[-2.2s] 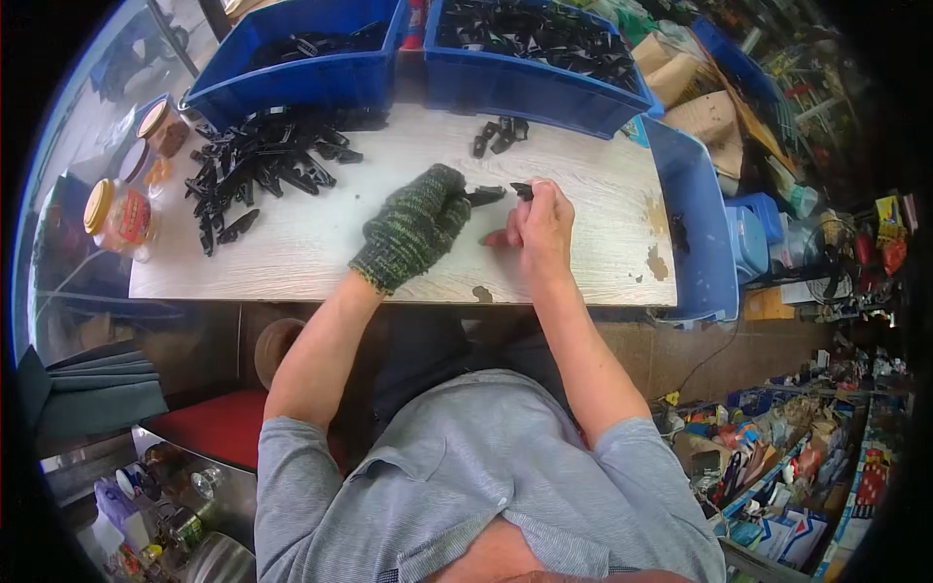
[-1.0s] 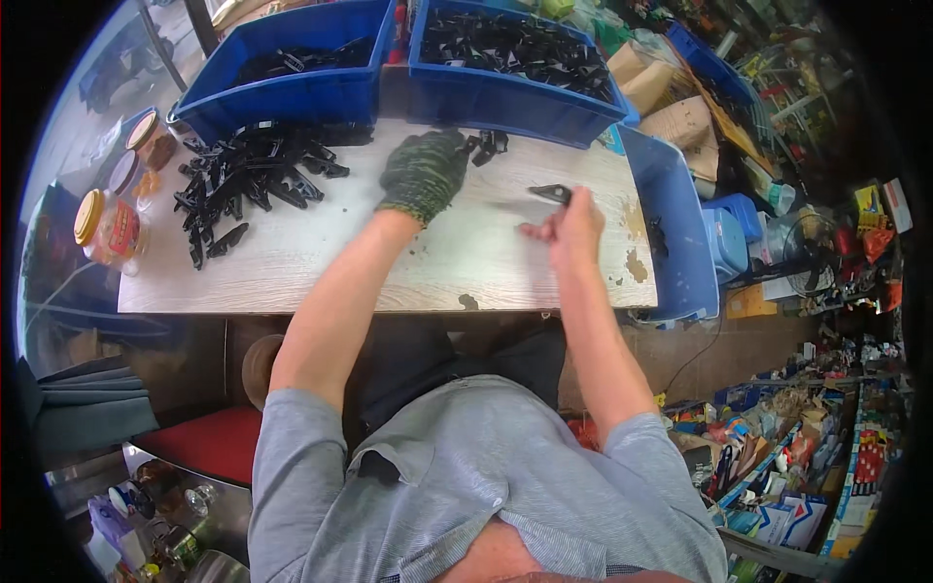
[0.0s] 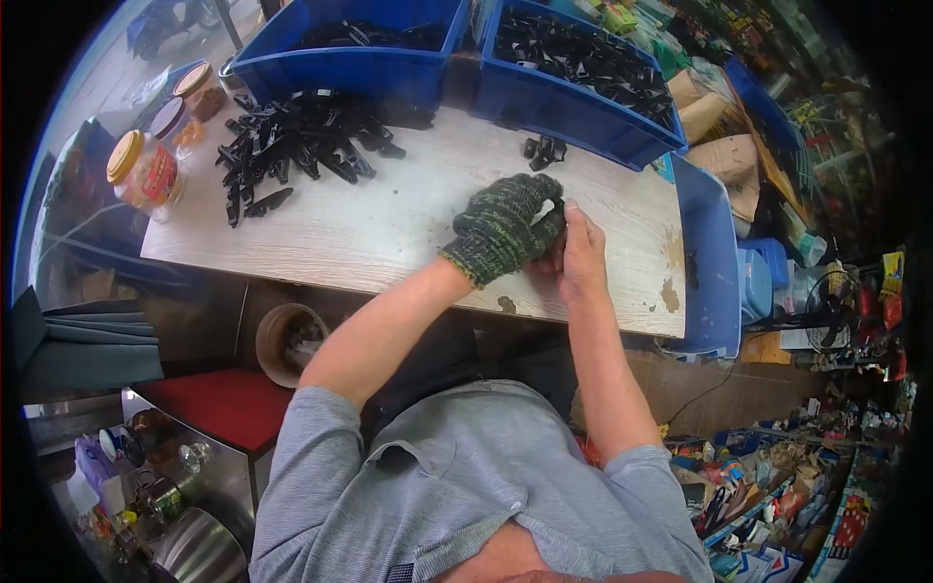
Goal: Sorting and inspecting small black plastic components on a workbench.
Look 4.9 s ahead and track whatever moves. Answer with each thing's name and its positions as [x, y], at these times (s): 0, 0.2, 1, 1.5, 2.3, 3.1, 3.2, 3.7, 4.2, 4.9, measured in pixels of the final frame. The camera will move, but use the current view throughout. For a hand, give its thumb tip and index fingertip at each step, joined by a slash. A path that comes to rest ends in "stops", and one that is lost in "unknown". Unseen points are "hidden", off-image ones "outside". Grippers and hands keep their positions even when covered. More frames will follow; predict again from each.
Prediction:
small black plastic lever: hidden [571, 210] [559, 215] [565, 215] [560, 219] [613, 212] [650, 211] hidden hidden hidden
long black plastic clip body: [408, 118] [408, 118] [476, 162] [518, 193] [554, 225] [601, 207] [639, 205] hidden hidden hidden
left hand: [556, 215]/[553, 177] [492, 161]/[475, 132] [494, 190]/[489, 177] [493, 203]/[495, 194] [530, 220]/[540, 198] [497, 127]/[505, 116] [498, 125]/[503, 121] [521, 157]/[522, 148] [533, 187]/[535, 189] [529, 209]/[530, 203]
right hand: [566, 200]/[550, 224] [582, 203]/[558, 223] [574, 205]/[558, 223] [580, 208]/[566, 225] [579, 209]/[566, 231] [624, 206]/[611, 220] [656, 208]/[644, 215] [618, 205]/[610, 210] [547, 199]/[546, 199] [550, 203]/[544, 211]

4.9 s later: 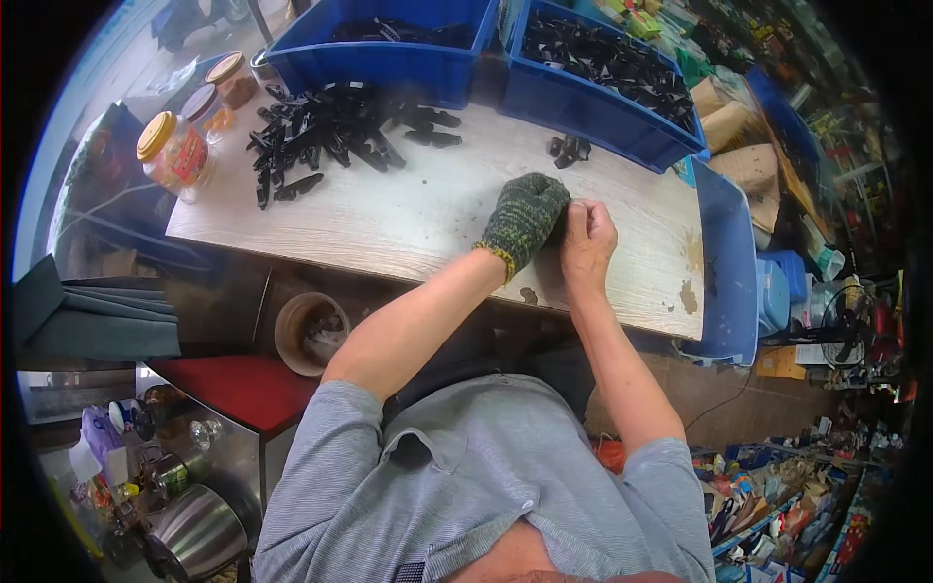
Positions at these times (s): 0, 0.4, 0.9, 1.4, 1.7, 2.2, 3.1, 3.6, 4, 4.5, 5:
long black plastic clip body: [433, 138] [465, 148] [505, 161] [514, 174] [582, 219] [585, 235] hidden hidden hidden hidden hidden
small black plastic lever: [555, 147] [555, 147] [555, 147] [555, 147] [555, 147] [555, 147] [581, 181] [595, 202] [599, 214] stops
left hand: [555, 206]/[556, 201] [445, 145]/[449, 122] [493, 160]/[497, 150] [494, 184]/[490, 168] [551, 220]/[555, 205] [574, 225]/[578, 202] [556, 151]/[549, 132] [593, 215]/[601, 188] [498, 135]/[489, 108] [414, 115]/[412, 99] [473, 169]/[478, 153]
right hand: [575, 200]/[569, 209] [596, 210]/[575, 217] [600, 210]/[578, 220] [603, 208]/[580, 216] [607, 212]/[587, 220] [601, 214]/[589, 233] [708, 229]/[695, 229] [609, 194]/[590, 206] [613, 205]/[590, 222] stops

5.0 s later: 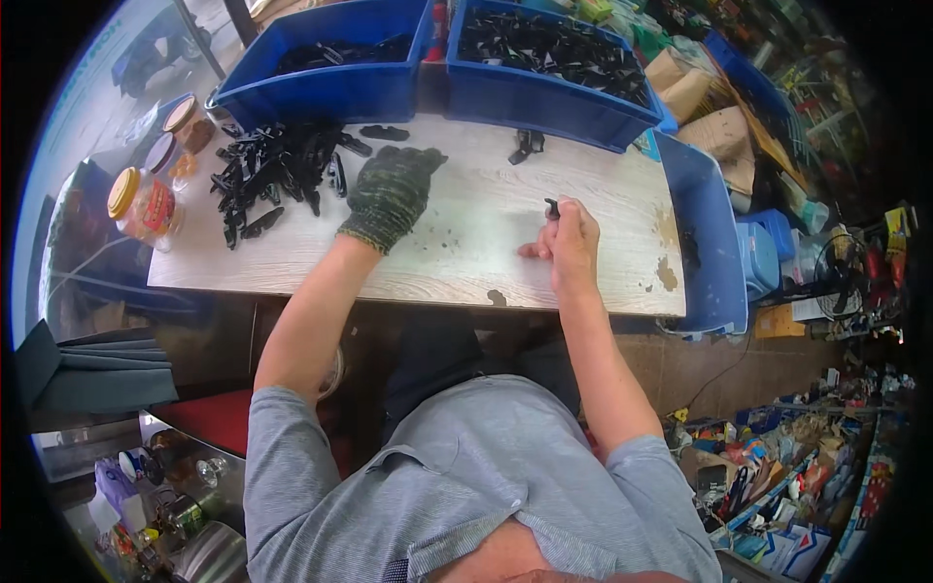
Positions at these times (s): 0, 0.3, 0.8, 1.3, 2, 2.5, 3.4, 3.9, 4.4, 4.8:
small black plastic lever: [553, 208] [556, 209] [559, 211] [546, 205] [596, 201] [625, 199] hidden hidden hidden hidden
long black plastic clip body: hidden hidden hidden [525, 218] [582, 202] [614, 194] hidden hidden hidden hidden
small black plastic lever: [518, 156] [518, 156] [518, 156] [518, 156] [518, 156] hidden hidden [553, 206] [560, 212] [556, 205]
long black plastic clip body: [383, 133] [383, 133] [383, 133] [383, 133] [383, 133] [383, 133] [383, 133] [383, 133] [453, 134] [539, 215]
left hand: [428, 178]/[431, 162] [422, 169]/[421, 152] [476, 213]/[469, 198] [506, 221]/[509, 207] [547, 215]/[539, 191] [521, 154]/[522, 137] [563, 191]/[567, 170] [452, 150]/[453, 126] [433, 138]/[433, 131] [515, 214]/[518, 203]
right hand: [565, 197]/[551, 217] [569, 199]/[554, 218] [577, 202]/[559, 223] [563, 197]/[549, 217] [568, 204]/[565, 232] [636, 194]/[622, 203] [571, 180]/[548, 208] [567, 196]/[550, 221] [572, 201]/[561, 230] [571, 200]/[553, 219]

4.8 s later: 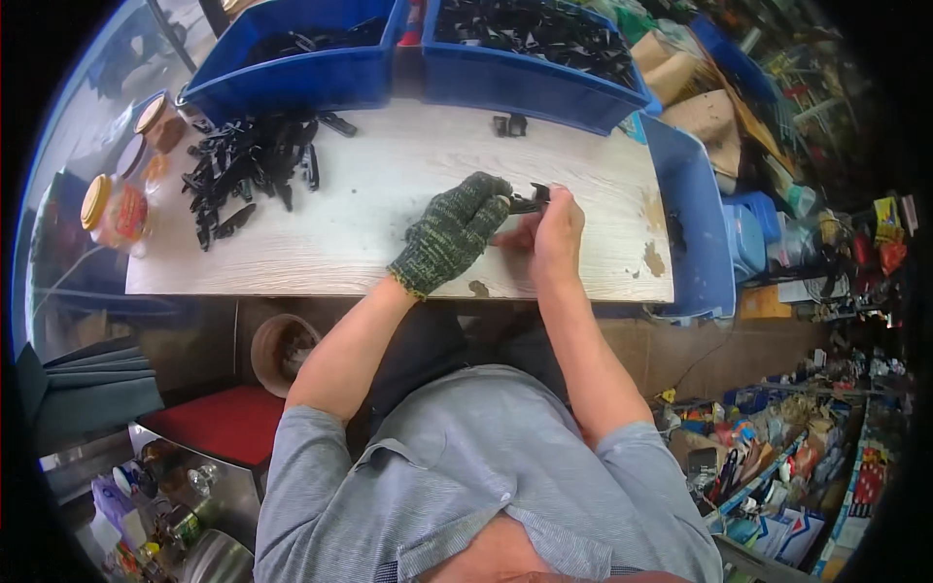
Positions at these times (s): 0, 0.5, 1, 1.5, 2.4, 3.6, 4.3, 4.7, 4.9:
long black plastic clip body: [523, 204] [534, 212] [537, 218] hidden hidden hidden hidden hidden hidden
small black plastic lever: [500, 125] [500, 125] [500, 125] [500, 125] [534, 177] [518, 199] [527, 190] stops
long black plastic clip body: hidden hidden hidden hidden hidden [416, 158] [465, 177] [514, 204] [512, 205]
left hand: [498, 203]/[501, 190] [513, 203]/[513, 182] [522, 209]/[519, 188] [486, 120]/[480, 105] [540, 186]/[534, 156] [398, 160]/[405, 135] [453, 186]/[452, 170] [495, 197]/[499, 189] [496, 198]/[499, 192]
right hand: [556, 186]/[538, 207] [556, 193]/[549, 217] [560, 189]/[551, 211] [647, 183]/[636, 188] [551, 167]/[532, 186] [542, 184]/[529, 205] stops

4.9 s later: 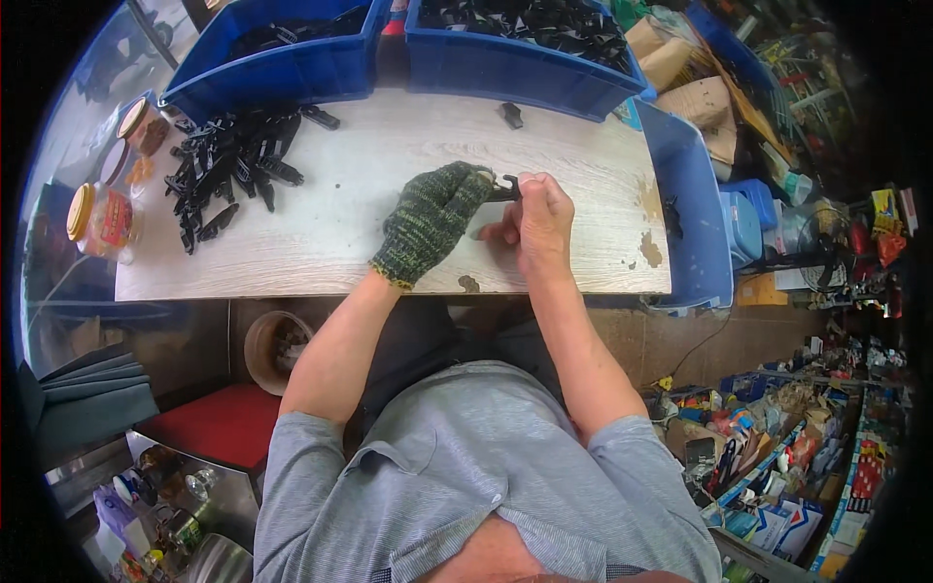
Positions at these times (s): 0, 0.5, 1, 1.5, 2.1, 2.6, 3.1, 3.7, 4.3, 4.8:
long black plastic clip body: [499, 194] [503, 197] [582, 173] [640, 159] hidden hidden hidden hidden hidden hidden
small black plastic lever: hidden hidden hidden hidden hidden [506, 153] [486, 169] [492, 169] [491, 168] [498, 175]
long black plastic clip body: hidden hidden hidden hidden hidden hidden hidden hidden [392, 169] [487, 189]
left hand: [481, 187]/[485, 181] [486, 187]/[493, 182] [508, 192]/[509, 170] [490, 211]/[484, 181] [495, 221]/[490, 191] [484, 134]/[483, 128] [444, 179]/[446, 154] [348, 144]/[357, 119] [375, 174]/[375, 160] [466, 194]/[467, 178]
right hand: [526, 175]/[520, 198] [532, 174]/[523, 202] [535, 183]/[533, 210] [651, 151]/[639, 158] [505, 121]/[524, 129] [503, 146]/[509, 158] [492, 155]/[487, 173] [504, 153]/[491, 174] [503, 152]/[496, 178] [515, 158]/[497, 181]

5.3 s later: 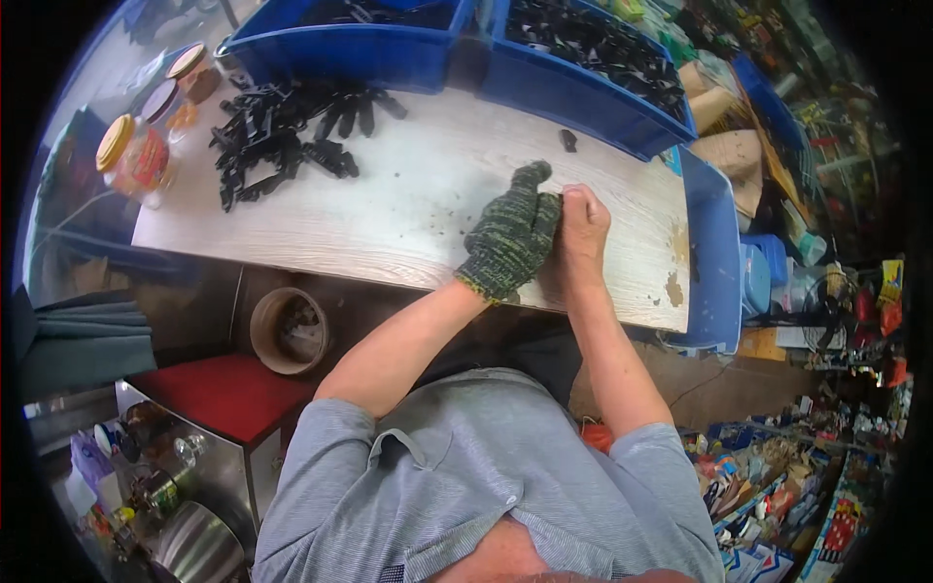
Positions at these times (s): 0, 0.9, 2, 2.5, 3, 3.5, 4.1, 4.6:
small black plastic lever: [569, 140] [569, 140] [535, 170] [531, 184] [525, 201] [535, 197] [535, 198] [536, 206]
long black plastic clip body: hidden hidden [421, 165] [421, 165] [453, 172] [485, 180] [524, 207] [532, 221]
left hand: [549, 210]/[549, 183] [389, 175]/[397, 160] [502, 201]/[488, 172] [516, 216]/[510, 211] [418, 167]/[435, 146] [462, 193]/[464, 175] [506, 207]/[507, 197] [520, 208]/[517, 179]
right hand: [572, 186]/[560, 211] [651, 173]/[642, 187] [543, 161]/[539, 175] [526, 184]/[516, 194] [536, 184]/[528, 202] [549, 185]/[532, 198] [554, 190]/[534, 205] [557, 194]/[547, 217]

